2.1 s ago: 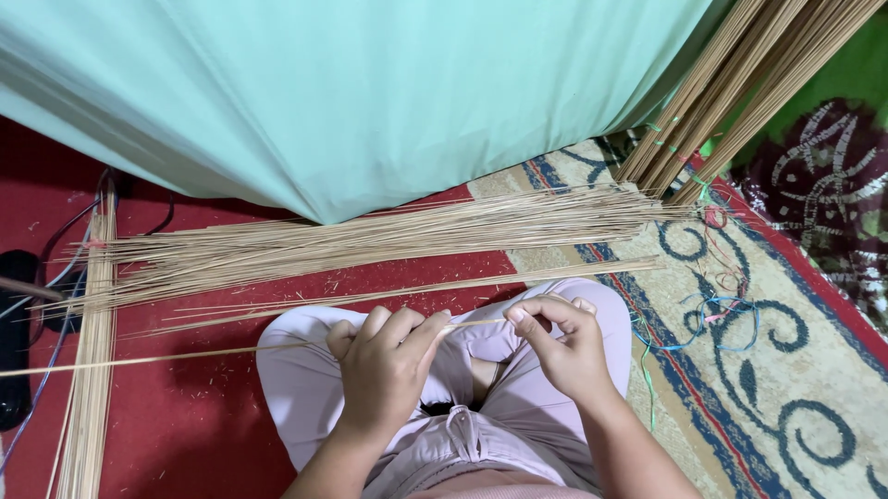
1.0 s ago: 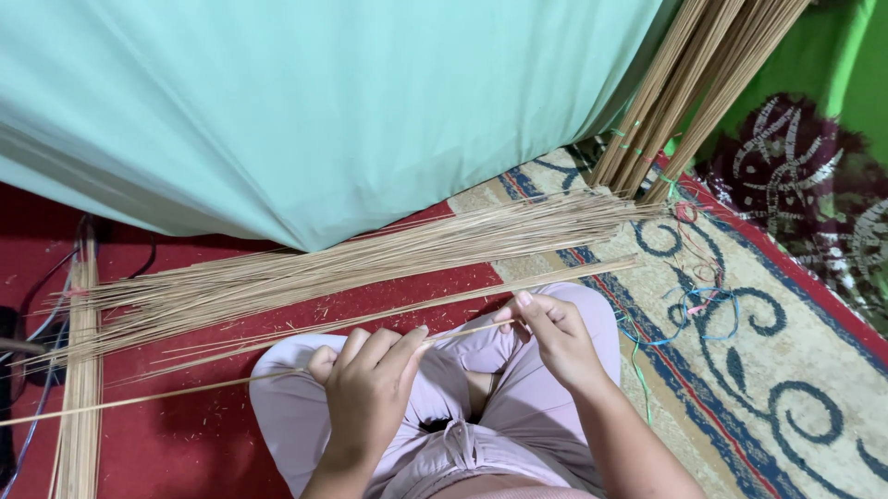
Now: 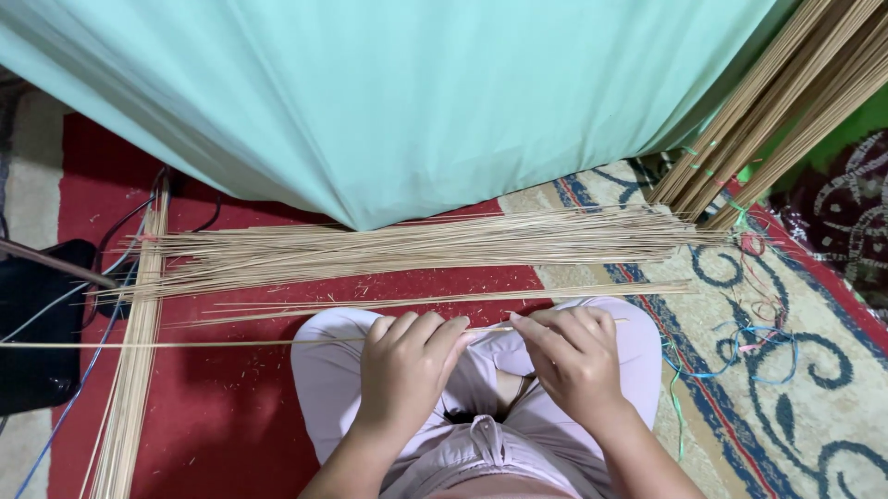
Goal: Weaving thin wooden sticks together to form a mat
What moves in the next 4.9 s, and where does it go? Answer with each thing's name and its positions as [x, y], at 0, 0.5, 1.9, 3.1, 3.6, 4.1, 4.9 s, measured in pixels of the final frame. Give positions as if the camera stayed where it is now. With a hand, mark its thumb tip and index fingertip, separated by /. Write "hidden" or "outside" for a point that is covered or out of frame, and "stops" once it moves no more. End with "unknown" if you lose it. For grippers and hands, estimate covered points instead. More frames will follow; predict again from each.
single long thin wooden stick: [291, 342] [299, 353] [305, 355] [301, 351] [311, 334] [329, 334] [391, 329]
left hand: [466, 333]/[463, 322] [485, 339]/[479, 330] [497, 342]/[485, 334] [487, 337]/[484, 330] [436, 332]/[422, 332] [448, 336]/[428, 343] [418, 333]/[413, 332]
right hand: [528, 329]/[512, 319] [511, 339]/[519, 327] [526, 333]/[529, 339] [520, 344]/[519, 323] [538, 331]/[534, 325] [533, 336]/[516, 327] [571, 321]/[553, 315]

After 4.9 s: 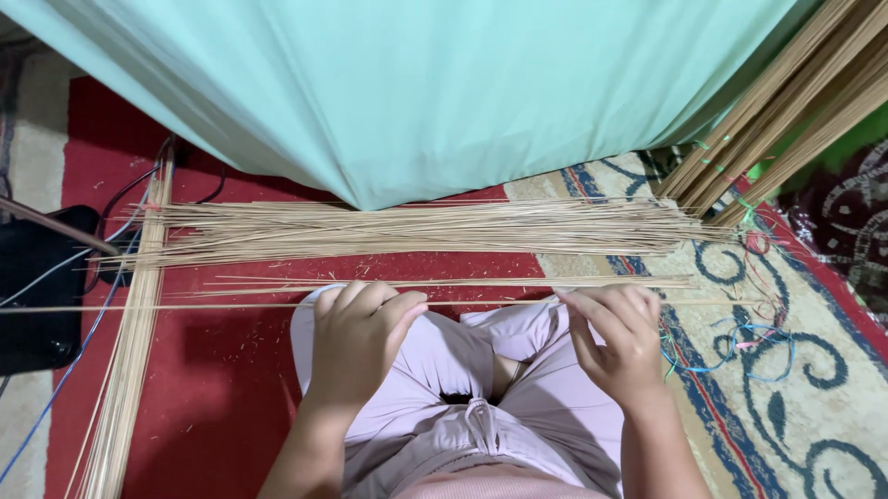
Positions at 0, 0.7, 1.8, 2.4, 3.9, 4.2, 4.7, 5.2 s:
single long thin wooden stick: [395, 304] [371, 322] [330, 328] [333, 325] [341, 337] [340, 332] [389, 303] [389, 311]
left hand: [422, 308]/[417, 308] [392, 322]/[399, 318] [449, 319]/[453, 315] [443, 331]/[447, 324] [448, 328]/[457, 319] [454, 327]/[463, 320] [418, 304]/[420, 297] [445, 311]/[447, 316]
right hand: [576, 303]/[558, 297] [547, 323]/[549, 319] [510, 328]/[516, 328] [511, 340]/[511, 344] [531, 331]/[521, 327] [525, 337]/[519, 335] [584, 312]/[577, 305] [538, 320]/[522, 312]

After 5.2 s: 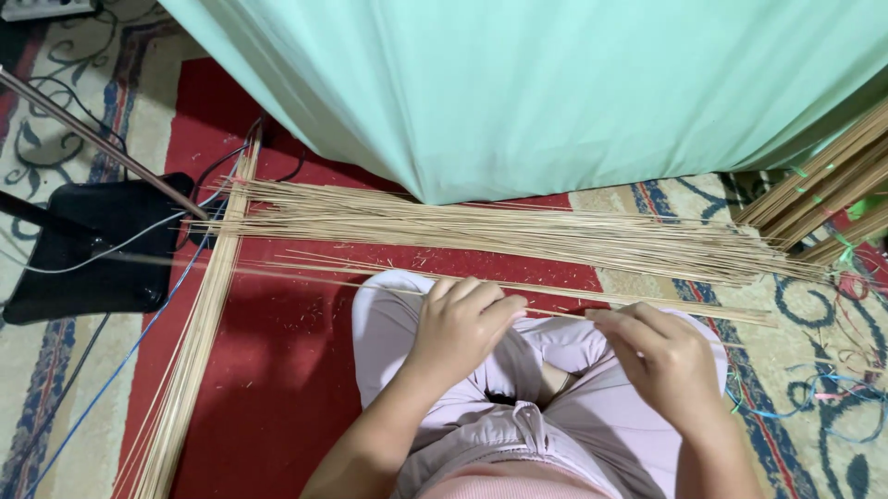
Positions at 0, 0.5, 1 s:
single long thin wooden stick: [458, 299] [506, 286] [517, 291]
left hand: [513, 306]/[515, 312] [497, 283]/[492, 283] [371, 266]/[377, 273]
right hand: [607, 329]/[591, 318] [677, 321]/[669, 310] [771, 346]/[767, 333]

